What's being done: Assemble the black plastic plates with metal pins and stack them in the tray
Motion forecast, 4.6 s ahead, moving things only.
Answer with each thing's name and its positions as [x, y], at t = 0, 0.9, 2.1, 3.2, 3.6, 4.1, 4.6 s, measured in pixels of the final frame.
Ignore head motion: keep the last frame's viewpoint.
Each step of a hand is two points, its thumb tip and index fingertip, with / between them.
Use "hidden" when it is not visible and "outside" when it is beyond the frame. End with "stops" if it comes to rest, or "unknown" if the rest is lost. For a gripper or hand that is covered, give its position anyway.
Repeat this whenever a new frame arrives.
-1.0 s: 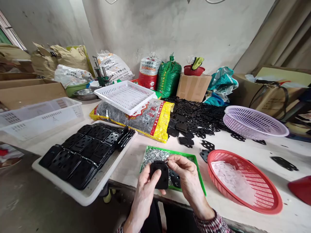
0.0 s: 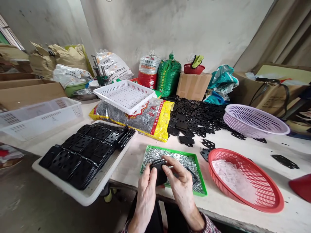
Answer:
black plastic plate assembly: [159, 172] [152, 168] [148, 168] [153, 170] [155, 169] [155, 171] [158, 176]
small metal pin: hidden hidden [164, 160] [166, 169] [164, 167] hidden hidden
left hand: [155, 169]/[154, 164] [159, 173]/[149, 155] [156, 169]/[146, 155] [161, 170]/[151, 157] [160, 170]/[151, 156] [158, 170]/[151, 157] [166, 183]/[162, 161]
right hand: [165, 165]/[163, 158] [163, 169]/[159, 173] [166, 161]/[164, 160] [167, 164]/[167, 164] [164, 165]/[165, 168] [164, 166]/[164, 170] [167, 175]/[162, 166]

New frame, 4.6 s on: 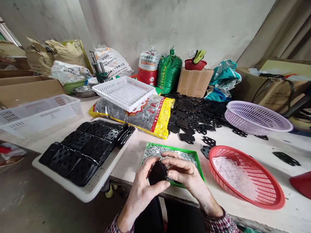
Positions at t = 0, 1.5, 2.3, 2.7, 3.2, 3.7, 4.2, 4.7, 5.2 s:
black plastic plate assembly: [158, 173] [161, 177] [157, 165] [149, 166] [117, 161] [109, 154] [113, 153] [115, 151] [115, 151]
left hand: [166, 180]/[161, 158] [156, 167]/[161, 160] [154, 167]/[152, 153] [146, 166]/[146, 154] [115, 164]/[118, 160] [105, 157]/[110, 155] [111, 161]/[116, 153] [110, 160]/[108, 150] [157, 183]/[161, 173]
right hand: [167, 173]/[162, 163] [164, 170]/[162, 162] [166, 158]/[166, 153] [159, 160]/[159, 155] [127, 152]/[125, 155] [119, 147]/[115, 149] [125, 147]/[117, 149] [138, 141]/[131, 142] [184, 140]/[184, 135]

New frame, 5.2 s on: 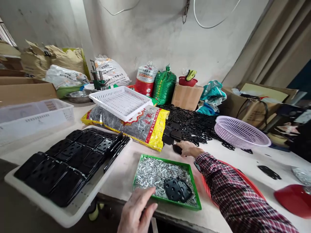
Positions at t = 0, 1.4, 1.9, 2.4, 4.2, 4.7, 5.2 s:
smooth black plastic plate: [178, 149] [154, 177] [160, 182] [159, 181] [152, 176] [158, 182] [168, 194]
perforated black plastic plate: [173, 190] [171, 186] [171, 176] [160, 179] [152, 177] [158, 183] [169, 194]
left hand: [152, 201]/[157, 189] [149, 174]/[149, 169] [158, 180]/[157, 170] [151, 197]/[157, 181] [153, 177]/[150, 165] [158, 181]/[153, 165] [166, 190]/[164, 173]
right hand: [179, 152]/[179, 148] [174, 192]/[174, 183] [179, 179]/[173, 174] [168, 207]/[156, 198] [206, 171]/[200, 171] unknown

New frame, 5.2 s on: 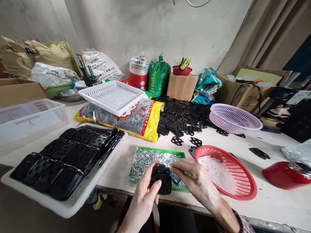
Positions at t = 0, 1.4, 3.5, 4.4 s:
smooth black plastic plate: [161, 180] [164, 201] [144, 173] [154, 178]
perforated black plastic plate: [161, 180] [165, 202] [144, 173] [154, 178]
left hand: [159, 177]/[157, 162] [164, 194]/[170, 174] [140, 167]/[139, 160] [153, 172]/[153, 167]

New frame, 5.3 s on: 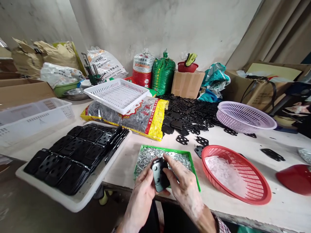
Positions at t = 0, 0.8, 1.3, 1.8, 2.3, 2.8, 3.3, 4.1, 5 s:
smooth black plastic plate: [161, 175] [152, 172] [152, 169] [158, 170] [161, 173] [159, 171] [156, 169] [157, 172] [104, 168]
perforated black plastic plate: [161, 175] [152, 172] [152, 169] [158, 170] [161, 173] [159, 171] [156, 169] [157, 172] [104, 168]
left hand: [151, 168]/[156, 160] [157, 173]/[147, 157] [158, 170]/[149, 154] [163, 171]/[156, 154] [166, 173]/[158, 157] [160, 170]/[152, 154] [157, 169]/[149, 152] [160, 175]/[153, 157] [106, 175]/[112, 156]
right hand: [169, 169]/[162, 155] [163, 172]/[160, 178] [166, 164]/[163, 164] [169, 162]/[167, 163] [168, 164]/[168, 165] [166, 167]/[166, 167] [163, 164]/[162, 167] [163, 167]/[162, 166] [105, 168]/[92, 167]

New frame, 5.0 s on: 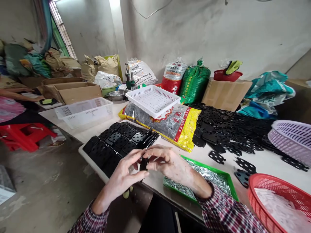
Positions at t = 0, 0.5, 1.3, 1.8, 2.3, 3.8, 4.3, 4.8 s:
smooth black plastic plate: [144, 163] [133, 149] [143, 148] [142, 152] [143, 148] stops
perforated black plastic plate: [144, 163] [133, 149] [143, 148] [142, 152] [143, 148] stops
smooth black plastic plate: hidden hidden hidden hidden hidden [211, 136] [204, 148] [181, 164]
left hand: [146, 170]/[151, 154] [134, 154]/[141, 143] [136, 158]/[146, 148] [137, 159]/[146, 148] [142, 152]/[146, 145] unknown
right hand: [148, 163]/[139, 159] [136, 150]/[130, 147] [152, 144]/[144, 140] [156, 152]/[146, 148] [169, 153]/[165, 156] [212, 141]/[213, 138] [210, 151]/[206, 151] [188, 171]/[181, 162]

